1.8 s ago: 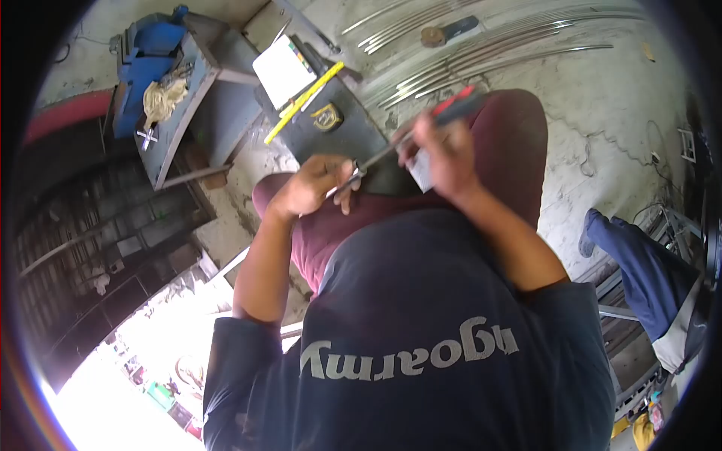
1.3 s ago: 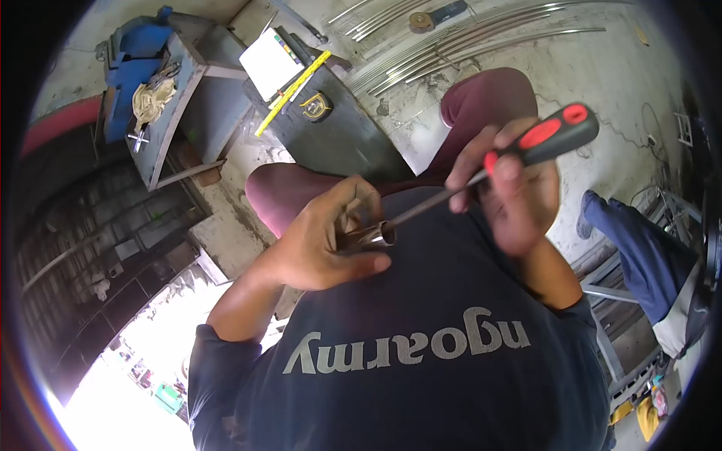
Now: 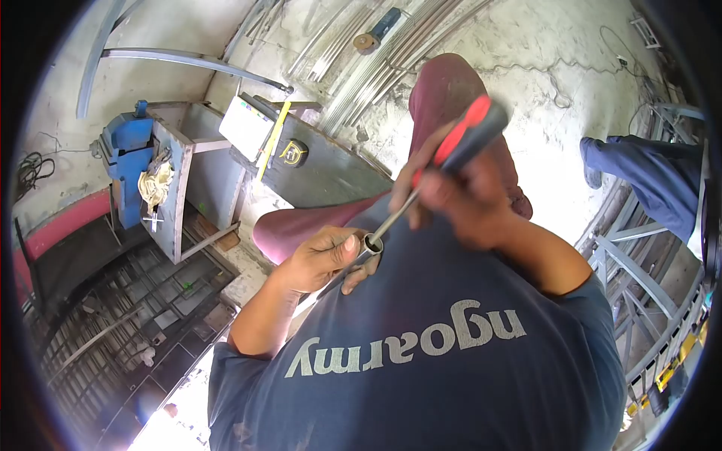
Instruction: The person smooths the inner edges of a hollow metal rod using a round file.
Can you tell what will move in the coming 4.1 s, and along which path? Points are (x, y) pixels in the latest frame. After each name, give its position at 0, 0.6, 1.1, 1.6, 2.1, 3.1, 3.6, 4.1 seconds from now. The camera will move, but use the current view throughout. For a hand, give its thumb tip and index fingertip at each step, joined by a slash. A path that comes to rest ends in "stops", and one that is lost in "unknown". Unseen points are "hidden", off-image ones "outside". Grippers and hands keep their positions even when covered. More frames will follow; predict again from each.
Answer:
round file with red and black handle: (426, 180) (433, 169) (442, 153) (442, 161) (425, 177) (361, 113) (297, 175) (262, 215)
hollow steel rod: (322, 290) (356, 247) (348, 252) (361, 246) (349, 255) (195, 304) (188, 340) (248, 357)
left hand: (351, 233)/(375, 269) (364, 244)/(378, 240) (373, 251)/(356, 236) (388, 254)/(373, 251) (374, 250)/(357, 233) (305, 220)/(280, 215) (299, 236)/(256, 221) (283, 303)/(250, 291)
right hand: (429, 177)/(417, 176) (440, 150)/(432, 156) (442, 139)/(436, 143) (438, 144)/(436, 146) (417, 165)/(418, 170) (342, 137)/(342, 129) (308, 212)/(325, 201) (277, 241)/(267, 204)

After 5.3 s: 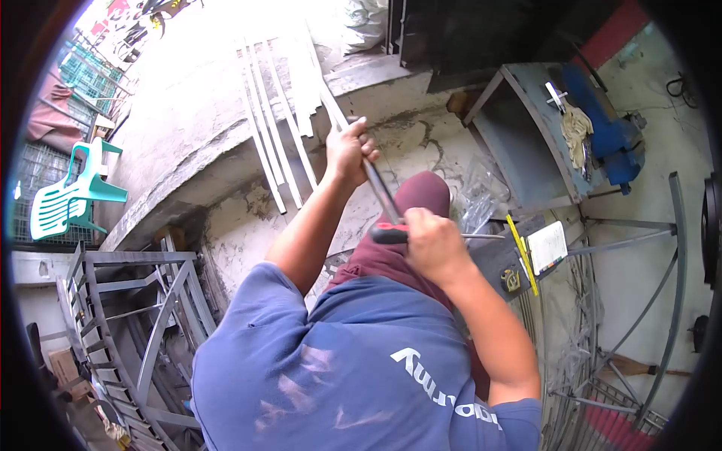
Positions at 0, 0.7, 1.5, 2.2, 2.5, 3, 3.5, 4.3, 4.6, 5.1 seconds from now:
round file with red and black handle: (423, 235) (527, 317) (517, 375) (522, 357) (519, 360) (566, 356) (616, 384) (632, 360) (623, 371) (622, 369)
hollow steel rod: (347, 133) (289, 138) (310, 99) stops
hollow steel rod: (323, 82) (323, 82) (323, 82) (329, 72) (381, 76) (494, 122) (531, 164) (549, 184) (553, 192) (563, 208)
left hand: (364, 121)/(357, 123) (297, 160)/(291, 157) (319, 130)/(306, 119) (357, 129)/(347, 126) (432, 127)/(423, 110) (547, 207)/(577, 196) (574, 265)/(593, 248) (575, 286)/(602, 270) (577, 292)/(603, 277) (588, 304)/(611, 289)
right hand: (412, 228)/(415, 225) (531, 317)/(535, 309) (512, 369)/(518, 374) (518, 354)/(525, 360) (517, 355)/(525, 359) (566, 345)/(570, 345) (617, 421)/(631, 403) (633, 376)/(651, 370) (628, 400)/(637, 385) (634, 386)/(637, 377)

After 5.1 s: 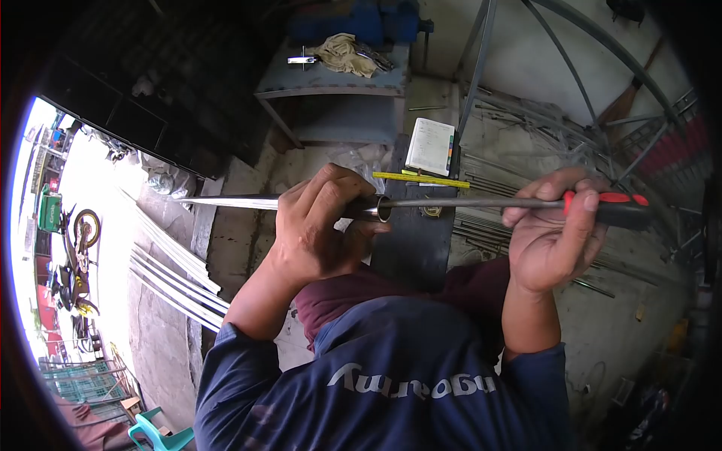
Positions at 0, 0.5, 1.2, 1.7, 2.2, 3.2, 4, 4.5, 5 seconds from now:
round file with red and black handle: (536, 204) (555, 204) (526, 217) (523, 229) (528, 235) (530, 241) (543, 241) (549, 245) (543, 249)
hollow steel rod: (265, 204) (264, 207) (270, 207) (270, 210) (267, 212) (269, 215) (264, 214) (255, 219) (263, 221)
left hand: (384, 219)/(367, 187) (392, 231)/(372, 196) (405, 237)/(384, 196) (397, 224)/(381, 197) (398, 226)/(377, 203) (415, 243)/(397, 198) (402, 218)/(385, 196) (399, 227)/(376, 207) (415, 244)/(396, 201)
right hand: (589, 195)/(583, 174) (620, 199)/(613, 179) (566, 217)/(567, 188) (571, 229)/(561, 201) (552, 236)/(565, 212) (563, 243)/(568, 211) (600, 245)/(597, 201) (607, 246)/(603, 210) (580, 254)/(585, 215)

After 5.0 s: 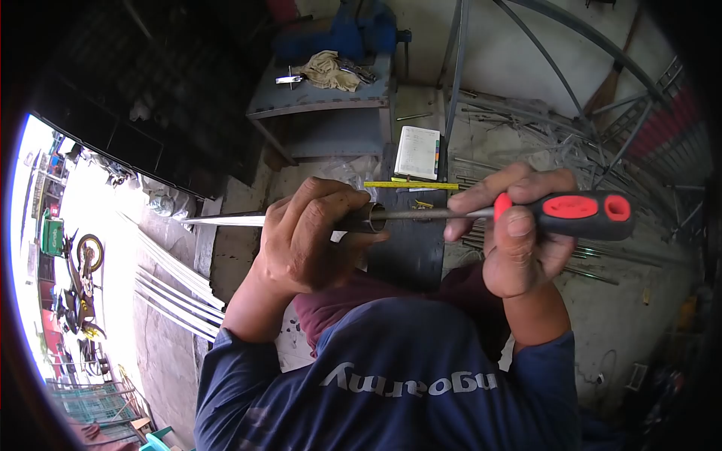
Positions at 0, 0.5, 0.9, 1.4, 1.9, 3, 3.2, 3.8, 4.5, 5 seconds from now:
round file with red and black handle: (491, 212) (471, 214) (528, 203) (526, 206) (530, 209) (482, 208) (504, 206) (551, 195) (519, 190) (525, 198)
left hand: (385, 229)/(360, 190) (386, 238)/(369, 194) (370, 214)/(350, 193) (358, 226)/(345, 202) (383, 237)/(362, 200) (375, 218)/(360, 193) (384, 223)/(357, 189) (379, 218)/(365, 193) (402, 236)/(374, 186) (387, 218)/(364, 190)
right hand: (528, 211)/(529, 176) (514, 224)/(502, 185) (590, 189)/(574, 162) (556, 204)/(554, 167) (584, 206)/(573, 169) (546, 214)/(531, 173) (553, 204)/(541, 166) (621, 195)/(598, 149) (590, 194)/(568, 140) (597, 208)/(573, 153)

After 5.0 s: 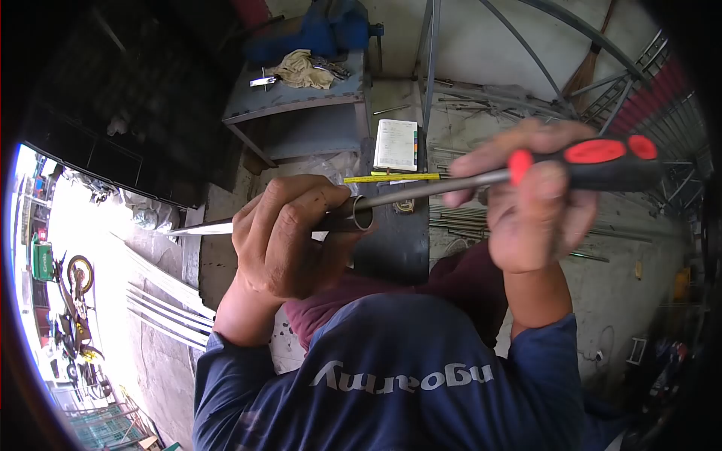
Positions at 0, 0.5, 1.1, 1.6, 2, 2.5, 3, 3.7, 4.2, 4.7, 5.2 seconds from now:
round file with red and black handle: (502, 176) (500, 172) (516, 163) (521, 162) (586, 154) (582, 164) (446, 233) (451, 245) (438, 258) (444, 259) (410, 272)
hollow steel rod: (229, 228) (237, 227) (232, 219) (239, 217) (362, 213) (398, 217) (426, 258) (368, 276) (264, 263) (253, 265) (248, 264)
left hand: (362, 210)/(336, 183) (376, 230)/(350, 180) (372, 218)/(353, 176) (372, 213)/(351, 178) (369, 220)/(360, 196) (412, 218)/(384, 222) (428, 268)/(437, 248) (432, 285)/(442, 263) (407, 289)/(403, 253) (356, 286)/(339, 268) (296, 240)/(272, 233)
right hand: (579, 180)/(549, 126) (521, 172)/(525, 129) (574, 160)/(549, 114) (582, 161)/(549, 118) (582, 152)/(570, 135) (588, 145)/(570, 153) (435, 243)/(425, 253) (438, 279)/(436, 270) (433, 277)/(428, 268) (436, 276)/(426, 270) (401, 287)/(408, 275)

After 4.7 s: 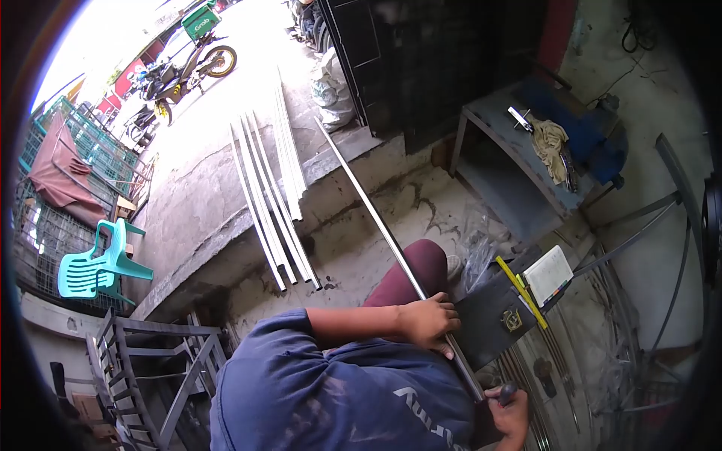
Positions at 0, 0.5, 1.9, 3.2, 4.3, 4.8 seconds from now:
round file with red and black handle: (505, 397) (482, 382) (593, 406) (579, 447) (567, 440) (565, 440)
hollow steel rod: (395, 248) (393, 244) (148, 89) (450, 291) (446, 281) (452, 291)
left hand: (449, 357)/(450, 329) (447, 276)/(438, 249) unknown
right hand: (489, 400)/(488, 390) (467, 385)/(477, 381) (584, 399)/(593, 395) (579, 433)/(579, 437) (566, 431)/(563, 433) (564, 429)/(562, 432)

